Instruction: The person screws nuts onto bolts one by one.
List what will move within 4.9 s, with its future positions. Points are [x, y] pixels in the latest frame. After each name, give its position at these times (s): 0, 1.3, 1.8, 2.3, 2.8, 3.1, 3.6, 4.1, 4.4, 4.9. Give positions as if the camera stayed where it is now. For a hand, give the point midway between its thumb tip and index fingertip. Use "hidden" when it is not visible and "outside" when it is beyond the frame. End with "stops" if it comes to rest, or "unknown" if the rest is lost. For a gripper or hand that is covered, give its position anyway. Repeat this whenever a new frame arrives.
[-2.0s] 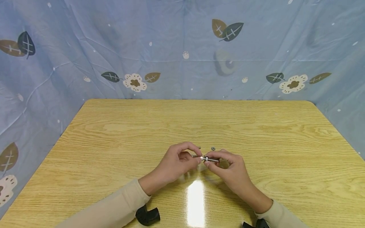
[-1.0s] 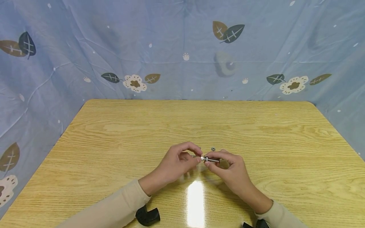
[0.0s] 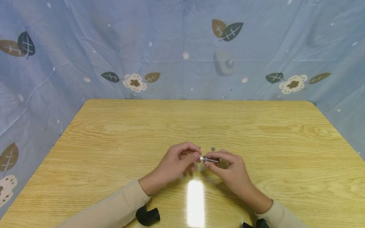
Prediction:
large silver bolt: [209, 160] [210, 160] [209, 160] [209, 160] [204, 153] [205, 153] [204, 154] stops
large silver hex nut: [205, 159] [206, 159] [205, 160] [205, 159] [200, 152] stops
right hand: [206, 162] [206, 162] [205, 163] [206, 162] [210, 156] [211, 157] [211, 157] [212, 157] [211, 157] [210, 160]

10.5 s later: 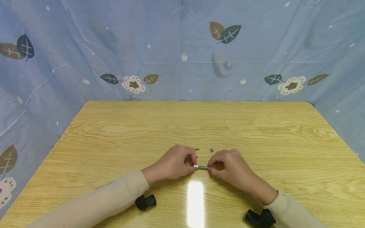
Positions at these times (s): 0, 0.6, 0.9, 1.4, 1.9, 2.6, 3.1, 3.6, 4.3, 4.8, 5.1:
small silver bolt: [194, 157] [194, 157] [194, 157] [194, 157] [193, 157] [194, 156] [200, 155] [203, 152] stops
small silver hex nut: hidden hidden hidden [213, 157] [213, 157] [210, 157] [208, 153] stops
left hand: [195, 169] [195, 170] [194, 166] [191, 159] [192, 160] [194, 159] [199, 158] [202, 155] stops
right hand: [210, 170] [210, 170] [213, 163] [215, 159] [214, 158] [212, 158] [209, 154] stops

